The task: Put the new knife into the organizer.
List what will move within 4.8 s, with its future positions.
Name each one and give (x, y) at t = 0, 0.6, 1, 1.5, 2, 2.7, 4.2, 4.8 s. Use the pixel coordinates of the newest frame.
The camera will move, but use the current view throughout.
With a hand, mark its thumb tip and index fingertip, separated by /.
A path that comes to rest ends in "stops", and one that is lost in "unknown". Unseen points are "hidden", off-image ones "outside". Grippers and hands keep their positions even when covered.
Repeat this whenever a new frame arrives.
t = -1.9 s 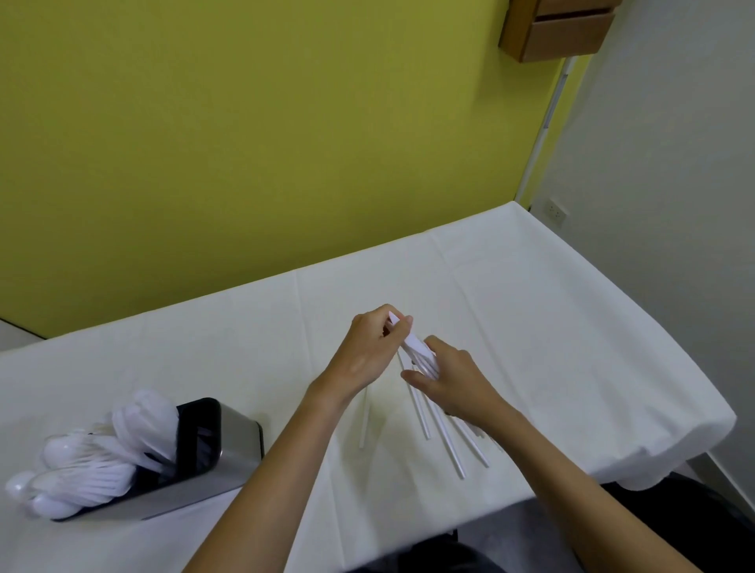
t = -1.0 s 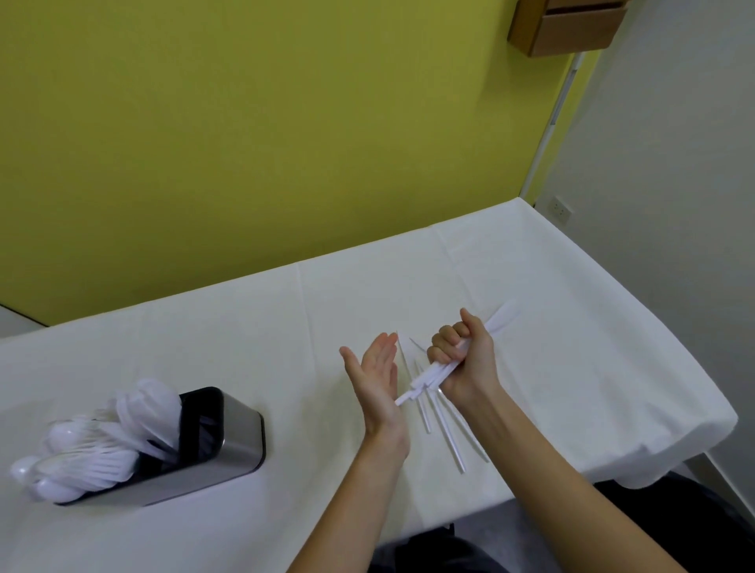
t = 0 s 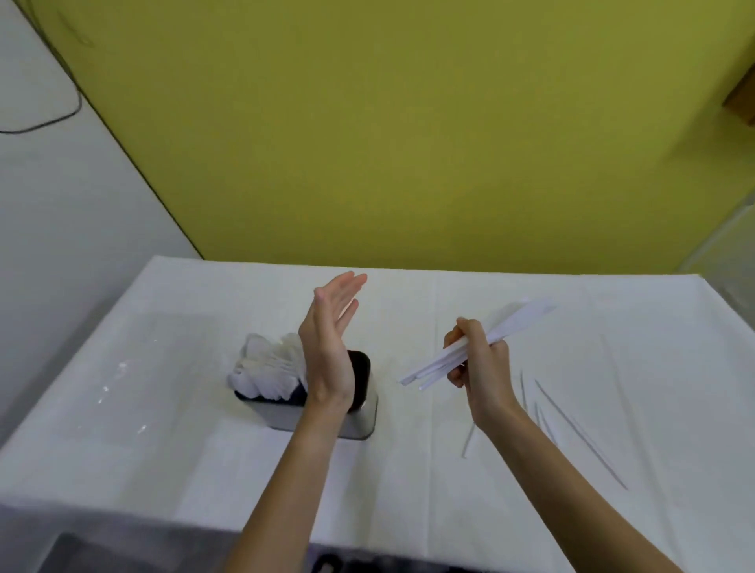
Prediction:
bunch of white plastic knives: (478, 343) (341, 362) (312, 376) (304, 381) (304, 381) hidden hidden hidden
bunch of white plastic knives: (550, 428) (550, 428) (550, 428) (550, 428) (550, 428) (550, 428) (624, 449) (593, 432)
left hand: (317, 288)/(355, 275) (198, 344)/(235, 332) (211, 361)/(254, 349) (206, 360)/(256, 348) (184, 317)/(227, 314) (509, 383)/(493, 371) (531, 384)/(513, 382) (515, 350)/(513, 375)
right hand: (459, 324)/(453, 349) (306, 354)/(316, 379) (301, 376)/(323, 318) (270, 352)/(288, 311) (285, 331)/(307, 293) (590, 440)/(593, 420) (615, 461)/(620, 477) (581, 430)/(577, 454)

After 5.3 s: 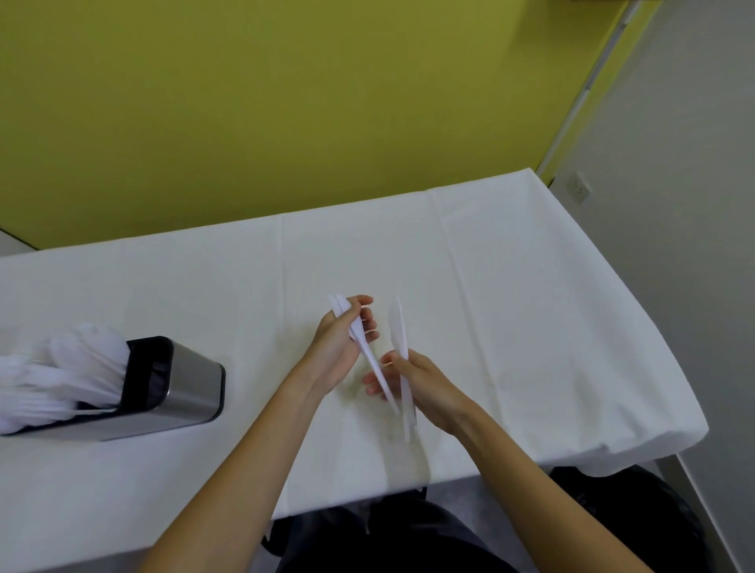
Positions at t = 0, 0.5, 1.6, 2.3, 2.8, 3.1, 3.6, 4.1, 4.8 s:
bunch of white plastic knives: (402, 366) (395, 357) (385, 358) (187, 281) (126, 332) (139, 362) (131, 368) (62, 381) (44, 367)
left hand: (359, 305)/(372, 305) (378, 290)/(383, 292) (394, 291)/(388, 297) outside outside/(5, 357) outside/(18, 360) outside/(31, 355) outside/(39, 353) outside/(46, 355)
right hand: (390, 354)/(377, 371) (381, 356)/(378, 375) (372, 368)/(380, 378) (157, 284)/(152, 310) (95, 343)/(74, 369) (95, 374)/(91, 385) (70, 406)/(108, 395) (34, 417)/(53, 382) (3, 392)/outside

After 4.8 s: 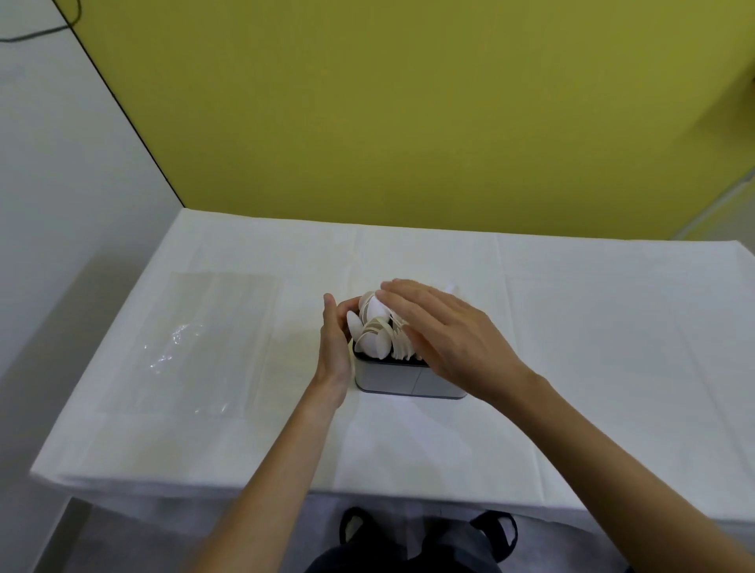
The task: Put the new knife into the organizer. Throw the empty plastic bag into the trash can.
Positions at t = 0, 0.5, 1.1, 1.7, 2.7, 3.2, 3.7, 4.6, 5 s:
bunch of white plastic knives: (448, 310) (446, 299) (445, 303) (444, 307) (438, 203) (438, 203) (438, 203) (438, 203) hidden
steel and black cutlery organizer: (413, 364) (413, 364) (413, 364) (416, 350) (420, 253) stops
clear plastic bag: (193, 344) (193, 344) (193, 344) (193, 344) (193, 344) (193, 344) (193, 344) (548, 450) outside
left hand: (330, 295)/(375, 303) (327, 296)/(373, 300) (330, 298)/(373, 298) (355, 327)/(377, 325) (329, 229)/(336, 228) (220, 349)/(213, 336) (162, 368)/(127, 365) (495, 463)/(495, 447) outside
right hand: (414, 322)/(383, 290) (417, 356)/(414, 315) (414, 310)/(431, 262) (489, 326)/(461, 315) (498, 252)/(482, 255) (360, 327)/(352, 322) (249, 352)/(267, 342) (587, 487)/(597, 477) outside

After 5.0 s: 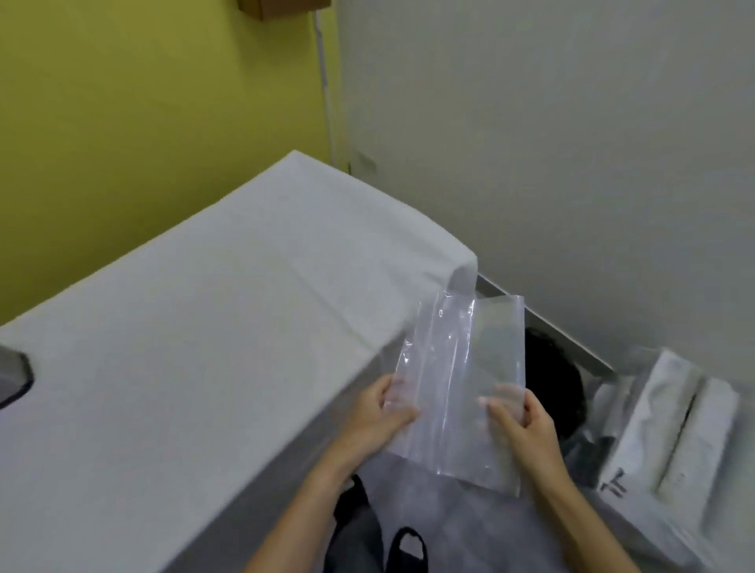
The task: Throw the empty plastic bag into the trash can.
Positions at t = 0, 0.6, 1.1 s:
clear plastic bag: (458, 388) (553, 366) (569, 366)
left hand: (421, 412)/(412, 387) (514, 368)/(512, 355) (536, 357)/(534, 359)
right hand: (482, 404)/(489, 394) (578, 385)/(578, 382) (599, 387)/(590, 395)

